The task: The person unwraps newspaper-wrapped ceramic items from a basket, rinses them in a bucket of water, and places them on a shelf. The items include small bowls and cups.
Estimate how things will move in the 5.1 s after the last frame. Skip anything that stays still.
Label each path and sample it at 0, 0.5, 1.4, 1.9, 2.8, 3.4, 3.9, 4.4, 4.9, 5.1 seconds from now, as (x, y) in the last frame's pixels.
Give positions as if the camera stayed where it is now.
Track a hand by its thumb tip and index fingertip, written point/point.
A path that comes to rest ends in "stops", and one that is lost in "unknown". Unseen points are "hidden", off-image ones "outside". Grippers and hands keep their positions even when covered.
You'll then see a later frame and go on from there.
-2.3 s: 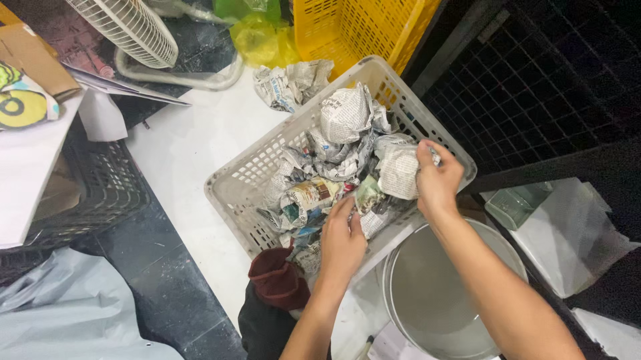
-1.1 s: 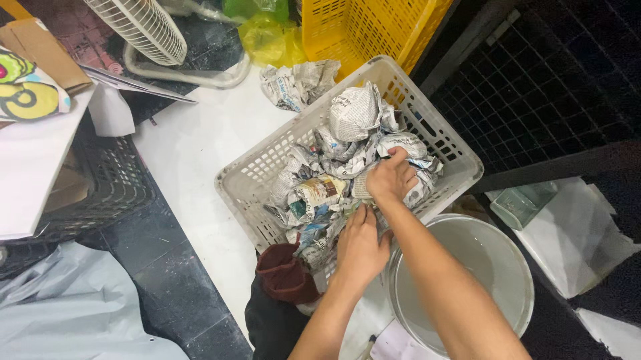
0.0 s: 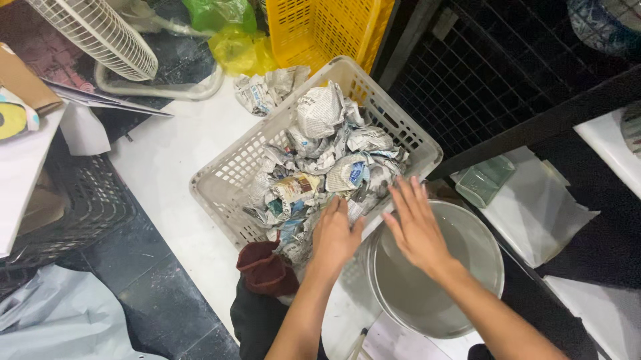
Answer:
newspaper sheet with blue headline: (271, 172) (271, 172) (271, 172) (271, 159) (244, 176) (397, 221) (421, 258) (427, 248) (418, 243) (424, 241)
left hand: (361, 220)/(342, 198) (350, 229)/(332, 215) (348, 231)/(349, 226) (359, 230)/(354, 216) (346, 226)/(346, 218) (352, 198)/(369, 177) (412, 244)/(419, 230) (431, 253)/(436, 224) (429, 255)/(419, 234) (421, 253)/(420, 238)
right hand: (384, 216)/(392, 185) (374, 227)/(390, 191) (269, 195)/(264, 177) (257, 198)/(254, 176) (252, 191)/(231, 161) (413, 196)/(385, 209) (452, 291)/(436, 242) (441, 267)/(450, 224) (422, 266)/(452, 228) (424, 264)/(451, 224)

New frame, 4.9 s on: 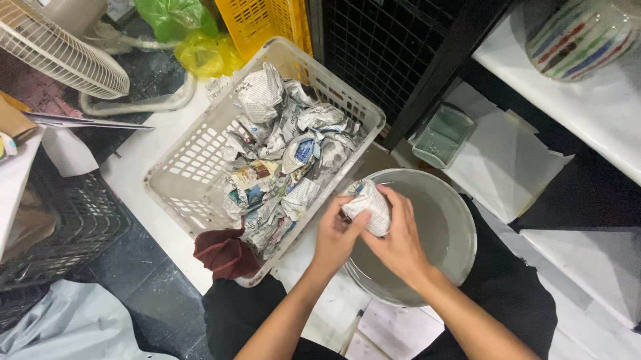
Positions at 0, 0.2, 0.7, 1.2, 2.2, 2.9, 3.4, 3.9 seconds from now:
newspaper sheet with blue headline: (367, 207) (373, 205) (369, 206) (363, 214) (361, 218) (355, 219) (349, 221) (362, 234)
left hand: (368, 214)/(360, 196) (363, 214)/(362, 200) (358, 208)/(349, 183) (370, 240)/(359, 188) (375, 238)/(355, 196) (370, 228)/(345, 190) (364, 230)/(340, 191) (366, 236)/(351, 198)
right hand: (362, 226)/(382, 184) (364, 224)/(386, 181) (375, 212)/(381, 185) (385, 235)/(378, 208) (380, 219)/(386, 212) (371, 278)/(380, 272) (355, 286)/(360, 274) (374, 234)/(375, 229)

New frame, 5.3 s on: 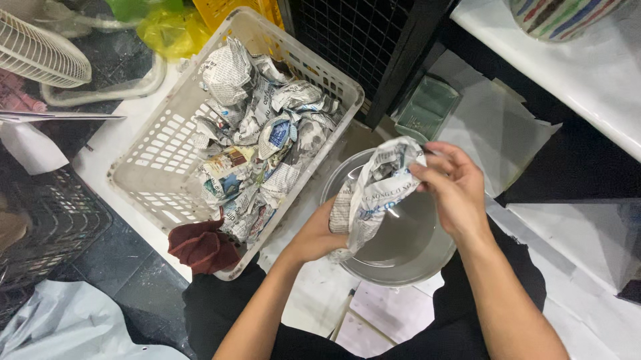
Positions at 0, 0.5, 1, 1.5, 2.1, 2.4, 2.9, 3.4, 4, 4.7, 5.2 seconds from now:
newspaper sheet with blue headline: (373, 195) (361, 209) (358, 202) (361, 201) (365, 211) (372, 208) (378, 196) (377, 171) (352, 161) (316, 162) (314, 166)
left hand: (355, 244)/(360, 196) (338, 251)/(339, 203) (321, 249)/(340, 213) (324, 253)/(335, 209) (313, 256)/(337, 217) (322, 254)/(336, 203) (329, 250)/(338, 208) (353, 236)/(338, 183) (337, 207)/(349, 194) (338, 205)/(331, 183) (332, 204)/(328, 188)
right hand: (417, 167)/(428, 145) (373, 216)/(371, 195) (411, 216)/(405, 213) (400, 221)/(408, 188) (414, 235)/(407, 218) (432, 264)/(421, 245) (433, 180)/(435, 152) (359, 210)/(352, 199) (367, 194)/(371, 170) (384, 186)/(378, 165) (357, 204)/(377, 164)

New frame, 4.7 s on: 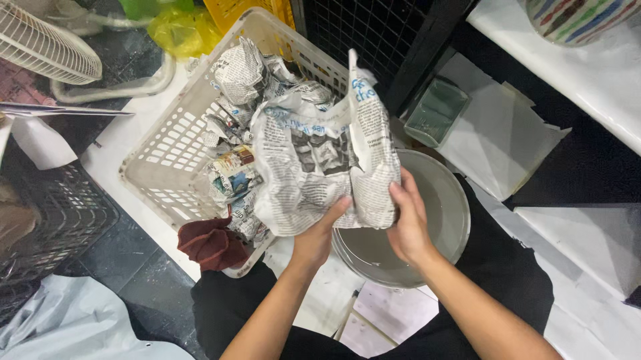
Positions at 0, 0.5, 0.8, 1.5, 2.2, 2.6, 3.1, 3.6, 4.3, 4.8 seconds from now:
newspaper sheet with blue headline: (325, 160) (324, 164) (309, 157) (281, 147) (256, 140) (262, 152) (294, 129) (330, 145) (323, 172) (319, 160)
small clear glass cup: hidden hidden (384, 195) (388, 196) (387, 197) (387, 198) (363, 218) (398, 227) (442, 228) (437, 223)
left hand: (347, 204)/(340, 181) (341, 203)/(337, 186) (326, 199)/(318, 175) (283, 191)/(269, 167) (239, 178)/(228, 160) (243, 178)/(221, 176) (272, 181)/(255, 177) (324, 233)/(309, 199) (257, 185)/(259, 188) (271, 184)/(240, 171)
right hand: (393, 186)/(387, 164) (367, 203)/(387, 163) (375, 199)/(386, 165) (385, 190)/(383, 171) (386, 190)/(379, 168) (375, 200)/(383, 165) (351, 226)/(355, 187) (395, 240)/(371, 183) (445, 240)/(393, 195) (474, 236)/(411, 168)

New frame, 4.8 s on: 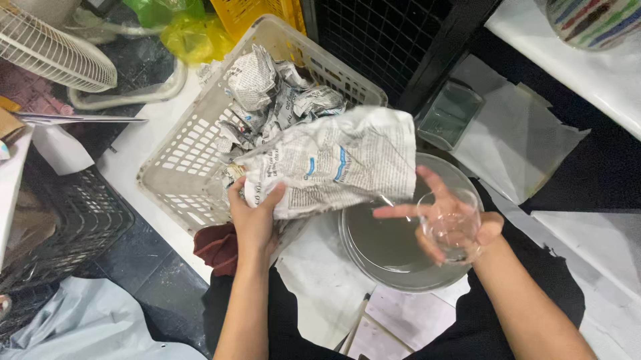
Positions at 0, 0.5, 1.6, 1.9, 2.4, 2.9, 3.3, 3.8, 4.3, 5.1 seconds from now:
newspaper sheet with blue headline: (329, 163) (333, 164) (303, 178) (289, 176) (296, 191) (301, 193) (292, 208) (293, 202) (186, 162) hidden
small clear glass cup: (450, 227) (370, 220) (334, 270) (324, 196) (330, 204) (344, 213) (355, 218) (357, 214) (357, 206) (414, 212)
left hand: (281, 187)/(251, 174) (295, 203)/(288, 184) (273, 173)/(273, 176) (279, 183)/(272, 164) (291, 228)/(279, 169) (292, 214)/(283, 200) (272, 197)/(253, 201) (266, 182)/(264, 174) (179, 177)/(180, 151) (221, 162)/(208, 161)
right hand: (488, 240)/(423, 172) (376, 217)/(348, 158) (343, 302)/(293, 231) (322, 226)/(287, 142) (334, 238)/(294, 182) (352, 238)/(319, 203) (368, 249)/(324, 202) (363, 245)/(323, 202) (356, 227)/(331, 172) (404, 213)/(411, 191)

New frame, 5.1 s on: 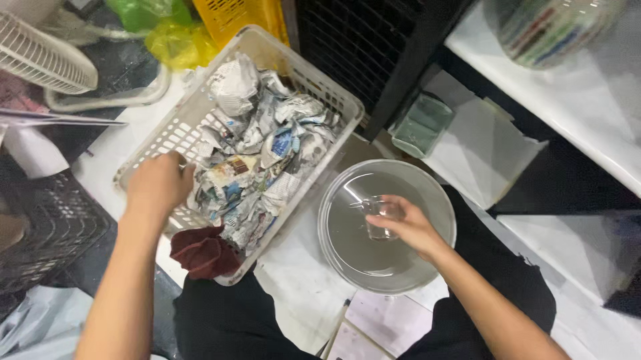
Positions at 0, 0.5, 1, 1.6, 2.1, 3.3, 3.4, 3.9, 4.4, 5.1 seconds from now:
small clear glass cup: (383, 219) (376, 219) (374, 219) (377, 219) (369, 217) (372, 220) (371, 219) (371, 225) (369, 230) (373, 221)
left hand: (194, 169)/(181, 168) (387, 236)/(365, 206) (377, 222)/(360, 207) (374, 205)/(368, 203) (369, 199)/(358, 209) (355, 200)/(376, 203) (354, 203)/(377, 205) (378, 228)/(365, 211) (371, 222)/(355, 210) (381, 236)/(372, 215)
right hand: (372, 220)/(382, 199) (371, 221)/(380, 211) (374, 209)/(374, 207) (387, 200)/(378, 212) (376, 197)/(373, 218) (374, 234)/(369, 227) (374, 235)/(375, 227) (382, 203)/(377, 214) (375, 196)/(375, 219) (370, 206)/(372, 220)

